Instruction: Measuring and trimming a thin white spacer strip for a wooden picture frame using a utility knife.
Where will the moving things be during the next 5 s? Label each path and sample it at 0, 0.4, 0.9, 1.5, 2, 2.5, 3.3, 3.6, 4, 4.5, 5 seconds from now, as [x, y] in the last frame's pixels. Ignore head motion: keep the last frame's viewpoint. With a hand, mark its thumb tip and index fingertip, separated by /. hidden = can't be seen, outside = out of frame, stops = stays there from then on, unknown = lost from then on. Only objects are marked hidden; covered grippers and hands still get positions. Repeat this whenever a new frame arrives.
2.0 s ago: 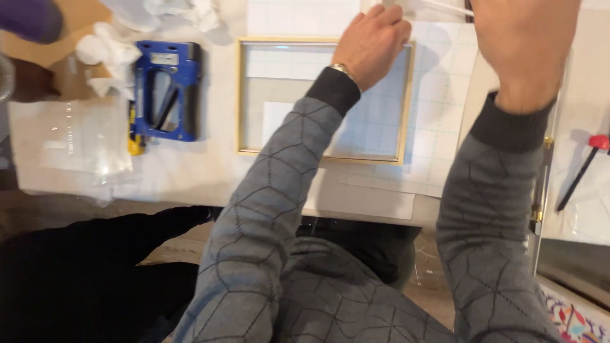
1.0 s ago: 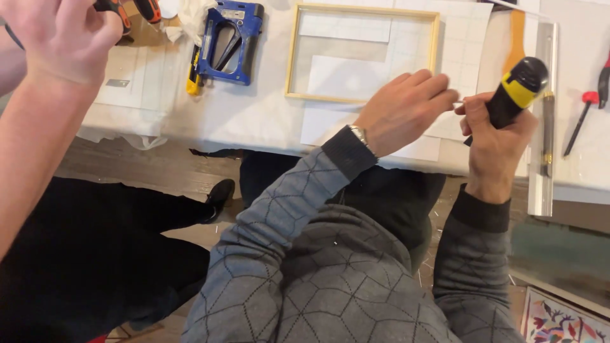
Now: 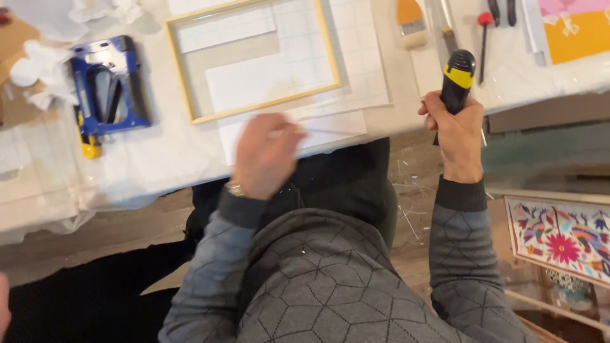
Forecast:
black and yellow utility knife: [456, 88] [459, 94] [496, 139] [451, 139] [427, 135] [421, 131] [419, 132] [421, 134] [440, 98] [418, 75] [428, 78]
thin white spacer strip: [351, 111] [343, 116] [337, 114] [341, 108] [337, 110] [340, 107] [339, 106] [336, 110] [344, 101] [349, 60] [239, 26]
left hand: [301, 136]/[297, 132] [413, 116]/[422, 104] [395, 115]/[408, 100] [394, 111]/[411, 95] [384, 112]/[407, 94] [385, 111]/[408, 92] [385, 111]/[407, 91] [385, 113]/[404, 92] [391, 113]/[408, 89] [343, 77]/[352, 57] [296, 15]/[299, 11]
right hand: [429, 97]/[427, 101] [436, 99]/[432, 106] [479, 142]/[469, 127] [438, 150]/[462, 124] [422, 149]/[432, 122] [420, 148]/[426, 118] [419, 149]/[426, 117] [420, 148]/[428, 118] [432, 111]/[446, 81] [403, 78]/[410, 68] [407, 84]/[415, 76]

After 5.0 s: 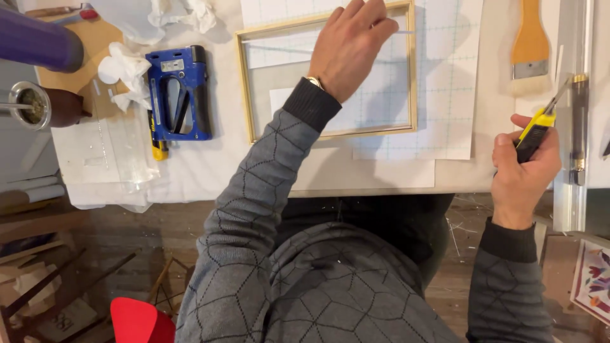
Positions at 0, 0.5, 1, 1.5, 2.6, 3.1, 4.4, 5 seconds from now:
black and yellow utility knife: [534, 135] [525, 131] [522, 131] [520, 130] [479, 183] [489, 224] [420, 234] [401, 240]
thin white spacer strip: [315, 37] [293, 27] hidden hidden [405, 189] [331, 226] [306, 242] [293, 250]
left hand: [383, 32]/[389, 27] [368, 18]/[371, 13] [353, 10]/outside unknown
right hand: [502, 136]/[515, 127] [493, 132]/[507, 123] [491, 130]/[505, 122] [489, 129]/[503, 121] [427, 182]/[443, 185] [440, 214]/[454, 218] [382, 233]/[393, 234] [391, 255]/[394, 213]

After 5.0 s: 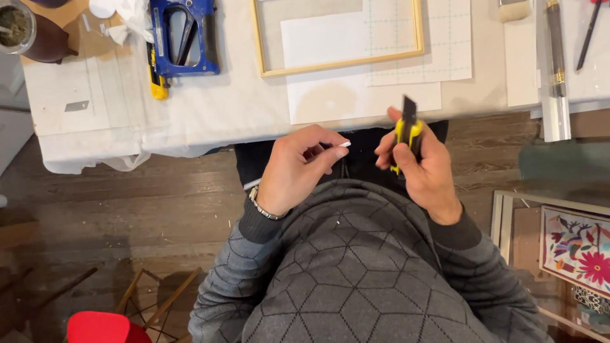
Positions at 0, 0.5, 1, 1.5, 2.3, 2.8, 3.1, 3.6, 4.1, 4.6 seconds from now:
black and yellow utility knife: [406, 136] [377, 153] [362, 152] [361, 153] [396, 175] [390, 178] [485, 193] [561, 210] [417, 164] [362, 164]
thin white spacer strip: [303, 158] [300, 159] [298, 161] [297, 162] [308, 165] [321, 154] [189, 160] [196, 176] [291, 170] [289, 155]
clear peel-off backing strip: hidden hidden hidden hidden hidden [356, 156] [394, 170] hidden hidden hidden
left hand: [342, 152]/[344, 143] [342, 151]/[348, 139] [347, 154]/[349, 144] [347, 154]/[350, 144] [349, 158]/[352, 138] [337, 158]/[336, 146] [84, 135]/[92, 139] [178, 147]/[177, 143] [339, 160]/[344, 145] [347, 165]/[348, 154]
right hand: [399, 148]/[396, 116] [374, 155]/[372, 149] [364, 155]/[367, 151] [362, 155]/[366, 152] [369, 160]/[363, 157] [372, 156]/[373, 159] [480, 165]/[480, 167] [542, 197]/[550, 206] [396, 160]/[399, 140] [371, 163]/[367, 159]

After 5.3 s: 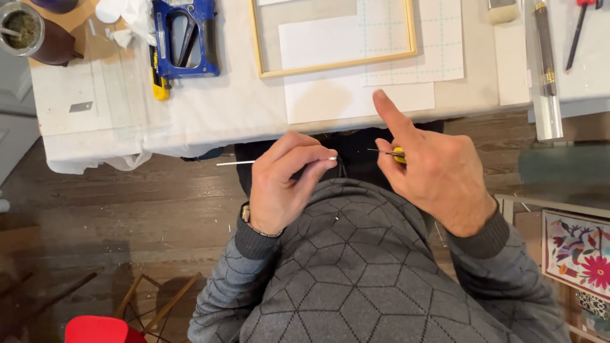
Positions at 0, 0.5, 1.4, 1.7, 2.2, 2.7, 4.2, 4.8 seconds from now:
black and yellow utility knife: [399, 155] [405, 158] [356, 172] [357, 182] [357, 184] [358, 184] [370, 156] [368, 154]
thin white spacer strip: [274, 161] [283, 167] [291, 160] [294, 156] [293, 155] [294, 154] [322, 149] [327, 150]
left hand: [333, 162]/[328, 150] [338, 168]/[335, 158] [344, 172]/[344, 160] [346, 180]/[346, 168] [349, 186]/[347, 172] [351, 187]/[348, 173] [329, 144]/[332, 142] [331, 143]/[334, 144]
right hand: [381, 144]/[385, 92] [380, 151]/[400, 93] [360, 169]/[361, 165] [363, 175]/[363, 171] [363, 180]/[366, 177] [364, 178]/[368, 179] [370, 166]/[365, 128] [373, 167]/[362, 129]

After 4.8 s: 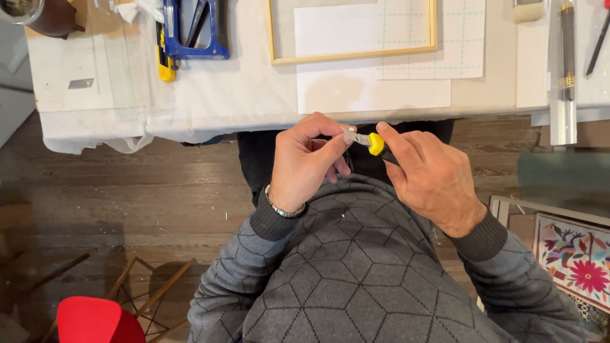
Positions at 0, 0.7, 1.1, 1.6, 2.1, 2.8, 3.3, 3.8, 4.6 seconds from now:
black and yellow utility knife: [384, 152] [385, 154] [387, 156] [394, 159] [392, 154] [441, 124] [414, 134] [418, 144] [384, 172]
thin white spacer strip: [341, 145] [346, 148] [349, 150] [357, 152] [294, 127] [312, 134] [287, 150] [301, 158] [310, 147]
left hand: [346, 138]/[349, 139] [350, 139]/[352, 139] [352, 144]/[355, 140] [354, 144]/[357, 138] [226, 87]/[224, 76] [209, 134]/[215, 130] [347, 161]/[346, 142] [364, 156]/[375, 136] [369, 170]/[371, 158]
right hand: [387, 165]/[381, 125] [389, 166]/[382, 126] [391, 169]/[384, 129] [388, 168]/[389, 135] [367, 174]/[370, 164] [401, 136]/[406, 132] [383, 145]/[388, 138] [419, 145]/[417, 112] [384, 165]/[381, 157]

